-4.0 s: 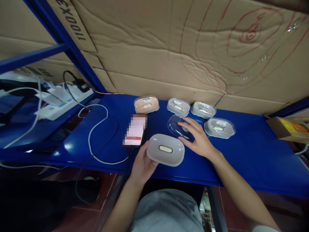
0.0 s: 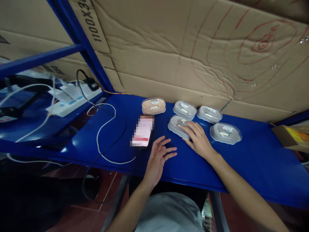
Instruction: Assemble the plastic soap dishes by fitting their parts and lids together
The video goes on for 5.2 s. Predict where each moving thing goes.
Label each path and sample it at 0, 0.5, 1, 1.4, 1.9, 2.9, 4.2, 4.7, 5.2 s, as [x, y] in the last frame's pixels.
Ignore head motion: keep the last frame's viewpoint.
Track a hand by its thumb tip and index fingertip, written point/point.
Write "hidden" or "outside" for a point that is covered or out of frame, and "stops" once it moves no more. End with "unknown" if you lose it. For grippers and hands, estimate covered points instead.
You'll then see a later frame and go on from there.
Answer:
clear soap dish lid: [180, 125] [164, 107] stops
grey soap dish: [180, 128] [164, 108] stops
clear soap dish lid: [154, 105] [151, 105] [161, 100] [194, 161] [183, 139] [178, 125] stops
peach soap dish tray: [154, 107] [151, 107] [160, 102] [188, 165] [179, 176] [182, 160] [185, 142] [173, 154] [172, 156]
cream soap dish base: hidden hidden hidden [189, 173] [179, 174] [178, 173] [164, 165] [173, 155] [171, 156]
left hand: [165, 145]/[165, 138] [168, 148]/[170, 143] [167, 149]/[163, 138] [187, 181]/[176, 144] [166, 191]/[174, 159] [171, 178]/[169, 147] [158, 163]/[157, 155] [161, 152]/[169, 147] [161, 152]/[164, 146]
right hand: [186, 137]/[182, 127] [163, 115]/[151, 99] [165, 117]/[163, 91] [197, 181]/[194, 145] [182, 152]/[180, 134] [187, 171]/[179, 154] [190, 154]/[185, 147] [183, 171]/[174, 163] [184, 142]/[180, 130]

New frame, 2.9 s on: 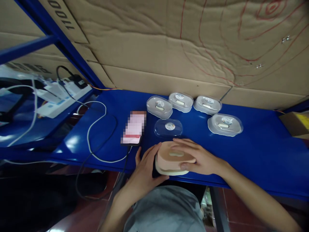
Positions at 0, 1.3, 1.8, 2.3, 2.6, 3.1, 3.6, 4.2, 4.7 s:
clear soap dish lid: [168, 128] [168, 128] [168, 128] [168, 128] [175, 127] [164, 144] [165, 145] [162, 149] [166, 128]
peach soap dish tray: [175, 157] [178, 138] [161, 153] [161, 154] [163, 154] [162, 147] [163, 148] [158, 152] [164, 130]
cream soap dish base: [171, 170] [157, 162] [163, 153] [164, 153] [166, 154] hidden hidden hidden hidden
left hand: [165, 174]/[161, 144] [149, 161]/[151, 152] [150, 151]/[160, 144] [152, 150]/[156, 142] [154, 150]/[160, 143] [148, 139]/[163, 138] [148, 140]/[165, 139] [148, 143]/[163, 140] [155, 152]/[150, 135]
right hand: [179, 168]/[170, 151] [184, 150]/[178, 143] [174, 169]/[165, 161] [178, 137]/[173, 125] [179, 138]/[176, 123] [173, 162]/[165, 142] [174, 163]/[168, 144] [174, 165]/[169, 148] [171, 145]/[166, 127]

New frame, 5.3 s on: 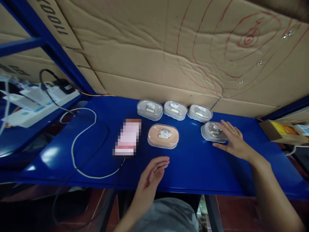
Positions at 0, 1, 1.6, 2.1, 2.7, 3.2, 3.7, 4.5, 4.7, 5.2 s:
clear soap dish lid: [215, 131] [194, 129] [194, 129] [194, 129] [194, 129] [194, 129] [194, 129] [191, 137] [178, 154] [175, 159]
grey soap dish tray: [214, 133] [181, 176] [185, 155] [189, 148] [184, 150] [167, 166] [167, 168] [173, 157] [174, 160] [172, 162]
cream soap dish base: hidden [180, 175] [175, 181] [167, 170] [167, 167] [165, 176] [169, 167] [172, 157] hidden hidden
left hand: [163, 165]/[167, 159] [171, 191]/[172, 161] [166, 199]/[167, 163] [164, 182]/[152, 152] [152, 160]/[158, 153] [151, 160]/[161, 158] [150, 161]/[159, 152] [156, 152]/[162, 146] [158, 152]/[168, 147] [161, 156]/[167, 148]
right hand: [213, 142]/[214, 125] [188, 169]/[183, 147] [185, 166]/[181, 147] [177, 201]/[168, 174] [188, 167]/[182, 155] [170, 189]/[165, 174] [171, 186]/[165, 178] [189, 146]/[189, 131] [178, 168]/[177, 145] [180, 174]/[174, 148]

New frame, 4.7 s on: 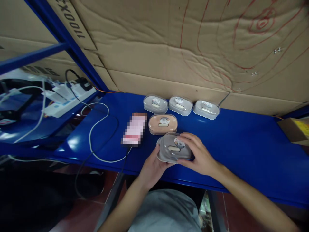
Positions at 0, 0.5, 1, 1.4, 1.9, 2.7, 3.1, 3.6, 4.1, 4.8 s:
clear soap dish lid: [177, 146] [172, 149] [169, 145] [186, 127] [194, 116] stops
grey soap dish tray: [172, 150] [168, 151] [168, 148] [186, 129] [195, 118] stops
clear soap dish lid: [207, 108] [207, 108] [207, 108] [207, 108] [216, 119] [184, 159] [186, 135] [187, 120] stops
grey soap dish tray: [207, 110] [207, 110] [207, 110] [207, 110] [214, 121] [181, 164] [182, 159] [173, 163] [182, 154] [182, 136]
cream soap dish base: hidden hidden hidden hidden hidden hidden [181, 159] [172, 163] [163, 180] [172, 177]
left hand: [160, 143]/[169, 140] [161, 147]/[169, 141] [164, 149]/[158, 137] [168, 161]/[166, 143] [168, 161]/[171, 149] [173, 174]/[174, 148] [169, 171]/[175, 158] [172, 182]/[167, 153] [157, 198]/[163, 163] [166, 197]/[170, 172]
right hand: [179, 160]/[178, 138] [179, 165]/[175, 141] [181, 166]/[176, 140] [194, 138]/[194, 121] [213, 125]/[219, 117] [185, 169]/[182, 151] [187, 144]/[185, 132] [175, 185]/[170, 157] [181, 166]/[181, 146] [181, 203]/[176, 165]

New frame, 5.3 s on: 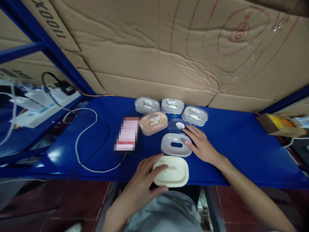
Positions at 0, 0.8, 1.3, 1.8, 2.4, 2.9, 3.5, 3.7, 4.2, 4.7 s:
clear soap dish lid: [195, 114] [222, 149] [231, 161] [213, 140] [205, 124] stops
grey soap dish tray: [195, 116] [218, 152] [226, 165] [215, 163] [208, 160] [199, 185] [209, 146] [211, 138] stops
cream soap dish base: hidden hidden hidden [213, 163] [209, 162] [183, 178] [183, 181] [191, 183] [208, 165] [208, 160]
cream soap dish base: [171, 171] [172, 159] [172, 159] [172, 159] [172, 159] [172, 159] [172, 159] [172, 159] [175, 163] [174, 163]
left hand: [163, 185]/[168, 168] [193, 181]/[199, 161] [207, 177]/[214, 161] [203, 184]/[208, 175] [185, 183]/[191, 176] [198, 198]/[183, 152] [183, 205]/[169, 164] [192, 212]/[176, 169] [167, 168]/[167, 156] [170, 171]/[171, 155]
right hand: [186, 141]/[183, 128] [215, 155]/[221, 140] [222, 165]/[218, 151] [213, 147]/[211, 136] [212, 172]/[211, 152] [197, 202]/[192, 163] [205, 161]/[204, 145] [197, 211]/[192, 170] [208, 178]/[207, 160] [204, 170]/[201, 154]

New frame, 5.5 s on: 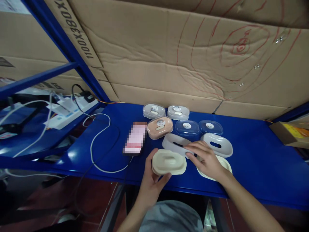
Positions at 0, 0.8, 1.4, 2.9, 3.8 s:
clear soap dish lid: [187, 128] [187, 128] [187, 128] [186, 134] [170, 152]
grey soap dish tray: [177, 144] [169, 156] [170, 157] [170, 153] [168, 156]
cream soap dish base: [169, 162] [168, 157] [169, 157] [170, 153] [169, 155]
left hand: [170, 172]/[156, 151] [157, 157]/[158, 148] [154, 154]/[165, 151] [158, 151]/[162, 143] [161, 155]/[164, 147]
right hand: [188, 156]/[183, 150] [177, 172]/[173, 162] [177, 174]/[172, 166] [186, 143]/[184, 128] [170, 170]/[170, 143]

